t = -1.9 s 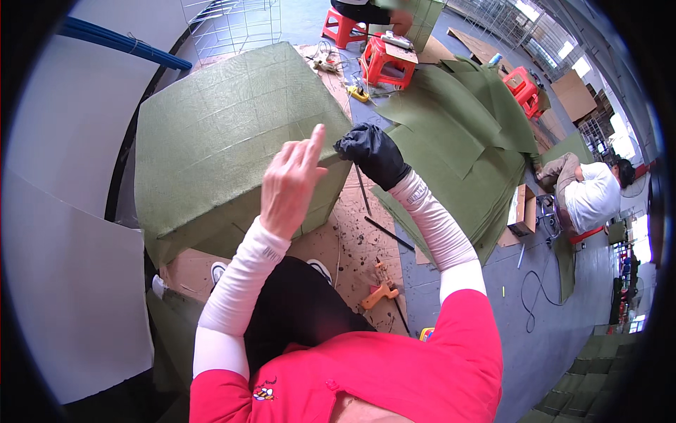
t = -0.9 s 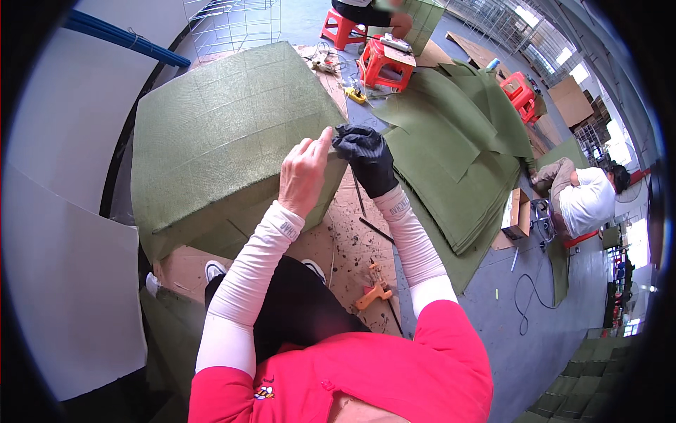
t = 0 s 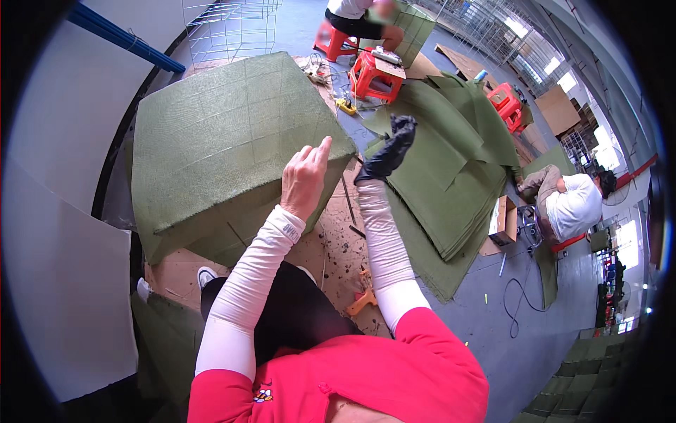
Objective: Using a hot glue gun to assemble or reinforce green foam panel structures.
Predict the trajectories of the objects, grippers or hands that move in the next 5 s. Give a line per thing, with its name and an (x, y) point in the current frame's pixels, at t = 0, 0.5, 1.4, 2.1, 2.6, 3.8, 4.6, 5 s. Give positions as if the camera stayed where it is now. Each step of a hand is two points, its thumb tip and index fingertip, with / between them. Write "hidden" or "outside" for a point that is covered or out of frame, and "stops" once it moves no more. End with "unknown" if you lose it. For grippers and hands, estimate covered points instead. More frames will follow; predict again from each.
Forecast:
orange hot glue gun: (367, 293) (367, 293) (367, 293) (387, 287) (468, 239) (394, 217) (336, 214) (332, 210)
left hand: (320, 164)/(327, 137) (320, 164)/(327, 136) (310, 167)/(317, 140) (309, 161)/(317, 136) (309, 160)/(314, 134) (317, 175)/(323, 146) (330, 168)/(325, 144) (312, 165)/(300, 145)
right hand: (403, 131)/(403, 120) (398, 153)/(385, 141) (349, 296)/(358, 299) (377, 290)/(374, 292) (435, 250)/(431, 242) (372, 237)/(366, 214) (337, 228)/(344, 199) (336, 223)/(345, 193)

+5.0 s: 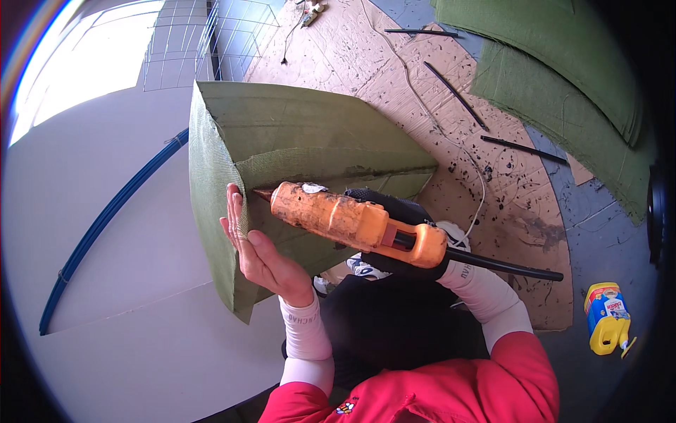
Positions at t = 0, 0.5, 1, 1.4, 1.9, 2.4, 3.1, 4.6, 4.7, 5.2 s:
orange hot glue gun: (354, 223) (353, 223) (362, 211) (357, 221) (360, 218) (360, 222) (355, 226) (372, 217) (377, 213) (384, 213)
left hand: (247, 233)/(237, 202) (247, 234)/(236, 202) (246, 230)/(236, 192) (247, 232)/(235, 198) (248, 232)/(237, 198) (247, 229)/(233, 196) (249, 229)/(238, 193) (257, 225)/(239, 187) (260, 224)/(238, 187) (266, 228)/(240, 189)
right hand: (356, 253)/(347, 197) (355, 259)/(344, 199) (365, 255)/(357, 193) (359, 259)/(350, 201) (361, 259)/(355, 199) (361, 261)/(355, 202) (358, 260)/(351, 205) (370, 254)/(368, 205) (371, 250)/(372, 201) (377, 250)/(379, 203)

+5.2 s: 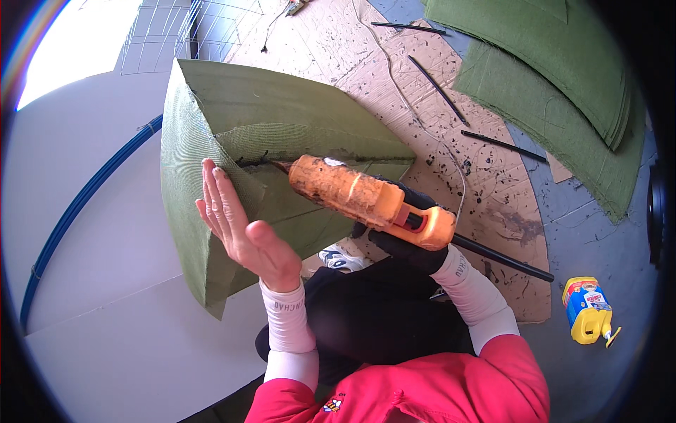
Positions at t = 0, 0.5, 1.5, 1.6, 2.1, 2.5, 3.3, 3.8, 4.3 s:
orange hot glue gun: (367, 199) (383, 195) (498, 187) stops
left hand: (245, 208)/(218, 166) (236, 169)/(219, 162) (294, 183)/(230, 152) (273, 209)/(218, 180) (248, 195)/(226, 193) (309, 292)/(315, 276) (248, 275)/(250, 263) (299, 301)/(307, 289) (342, 295)/(352, 289)
right hand: (362, 237)/(365, 187) (387, 230)/(382, 194) (514, 203)/(523, 208) (526, 191)/(533, 182) (213, 117)/(217, 85) (273, 80)/(269, 73) (300, 48)/(306, 46) (402, 59)/(410, 56) (385, 77)/(393, 65)

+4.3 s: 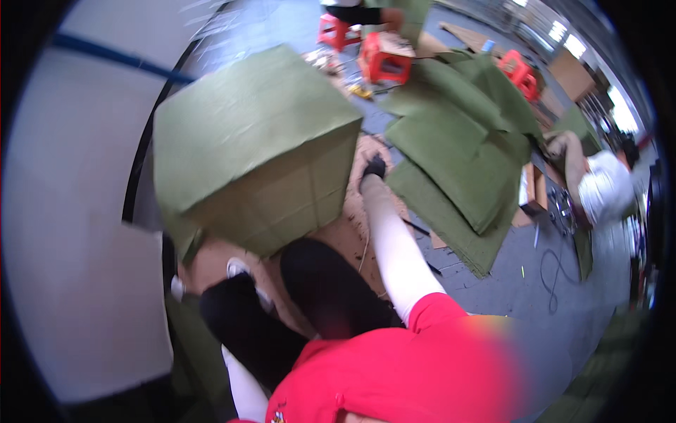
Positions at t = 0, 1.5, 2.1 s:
black work glove: hidden (247, 230) (292, 215)
left hand: (229, 322)/(237, 321) (273, 262)/(256, 234) (263, 274)/(273, 260)
right hand: (356, 153)/(362, 149) (273, 217)/(219, 219) (337, 187)/(286, 176)

